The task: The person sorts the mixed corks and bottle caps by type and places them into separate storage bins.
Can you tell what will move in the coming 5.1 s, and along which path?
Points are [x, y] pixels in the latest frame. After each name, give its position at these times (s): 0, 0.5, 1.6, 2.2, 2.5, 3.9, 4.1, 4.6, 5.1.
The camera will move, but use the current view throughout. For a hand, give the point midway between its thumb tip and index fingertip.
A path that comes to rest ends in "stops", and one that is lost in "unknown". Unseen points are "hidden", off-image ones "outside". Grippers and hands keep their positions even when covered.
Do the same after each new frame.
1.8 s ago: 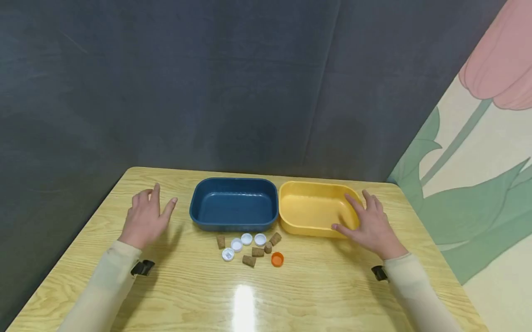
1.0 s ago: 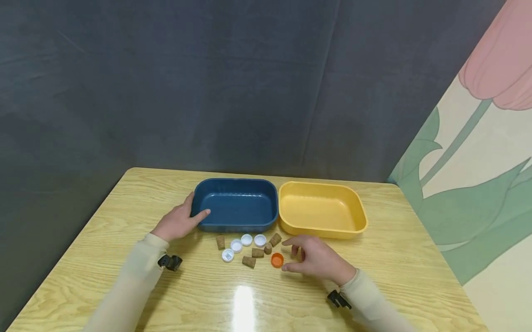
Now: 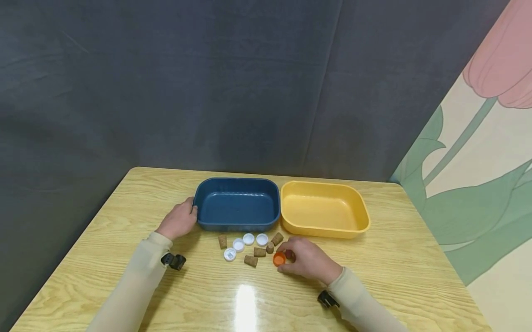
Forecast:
orange bottle cap: [279, 259] [282, 252] [306, 210] [311, 197] [311, 196] [311, 203] stops
right hand: [285, 264] [285, 258] [309, 215] [316, 201] [316, 200] [315, 200] [313, 202] [296, 222] [276, 251]

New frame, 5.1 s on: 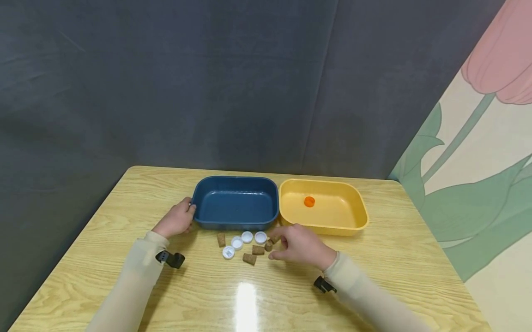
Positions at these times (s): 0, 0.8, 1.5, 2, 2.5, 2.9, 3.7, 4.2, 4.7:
brown cork: [269, 245] [270, 248] [270, 249] [271, 245] [271, 233] [269, 222] [257, 199] [248, 190] [244, 186]
right hand: [275, 249] [274, 253] [274, 256] [274, 251] [274, 240] [272, 228] [261, 206] [254, 197] [249, 194]

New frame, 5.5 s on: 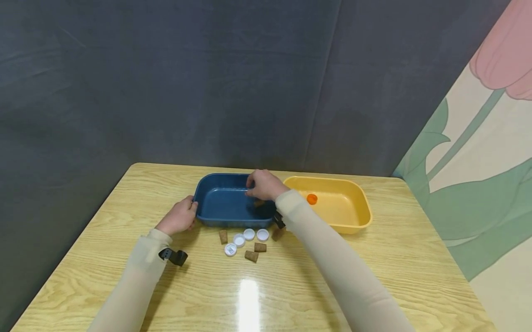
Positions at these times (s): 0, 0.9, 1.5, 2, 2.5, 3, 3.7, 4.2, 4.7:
white bottle cap: [263, 234] [263, 234] [263, 234] [263, 234] [262, 235] [262, 235] [263, 234] [281, 219] [302, 202]
right hand: [252, 192] [266, 213] [271, 236] [271, 238] [269, 241] [268, 241] [269, 239] [287, 222] [306, 207]

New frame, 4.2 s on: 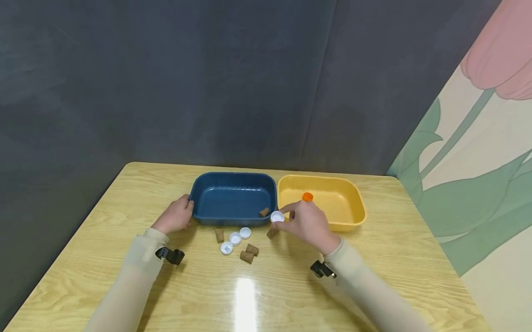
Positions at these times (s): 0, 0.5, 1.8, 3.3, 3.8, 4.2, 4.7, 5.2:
white bottle cap: [277, 218] [297, 201] [319, 183] hidden hidden [318, 196] stops
right hand: [283, 221] [302, 205] [325, 186] [317, 192] [302, 203] [290, 224] [276, 242] [277, 237]

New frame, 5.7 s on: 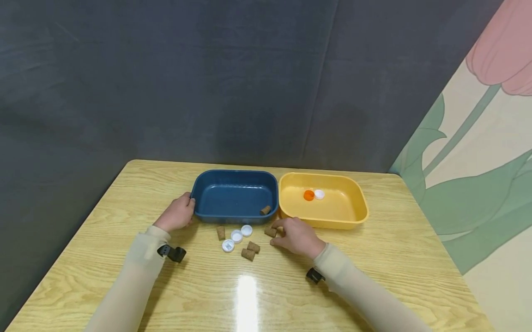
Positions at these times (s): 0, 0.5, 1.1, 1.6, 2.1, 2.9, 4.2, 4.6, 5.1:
brown cork: [270, 232] [269, 235] [265, 231] [262, 214] [260, 195] [254, 184] [244, 209] stops
right hand: [277, 237] [274, 238] [270, 234] [268, 216] [265, 197] [260, 188] [260, 197] [258, 219] [260, 237]

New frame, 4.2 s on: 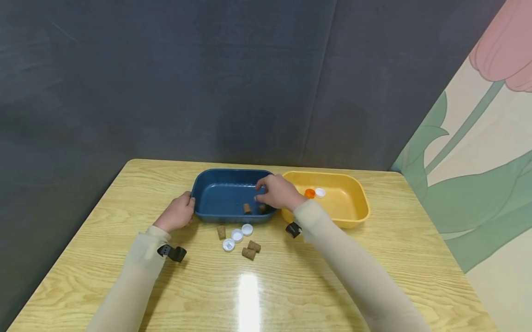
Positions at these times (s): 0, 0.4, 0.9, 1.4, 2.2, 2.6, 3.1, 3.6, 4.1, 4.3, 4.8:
brown cork: [254, 246] [254, 246] [254, 246] [254, 246] [255, 244] [255, 243] [258, 244] [260, 242] [257, 235] [257, 227] [255, 202]
right hand: [260, 196] [259, 218] [261, 236] [259, 245] [258, 245] [258, 245] [263, 248] [264, 249] [262, 240] [262, 231] [258, 208]

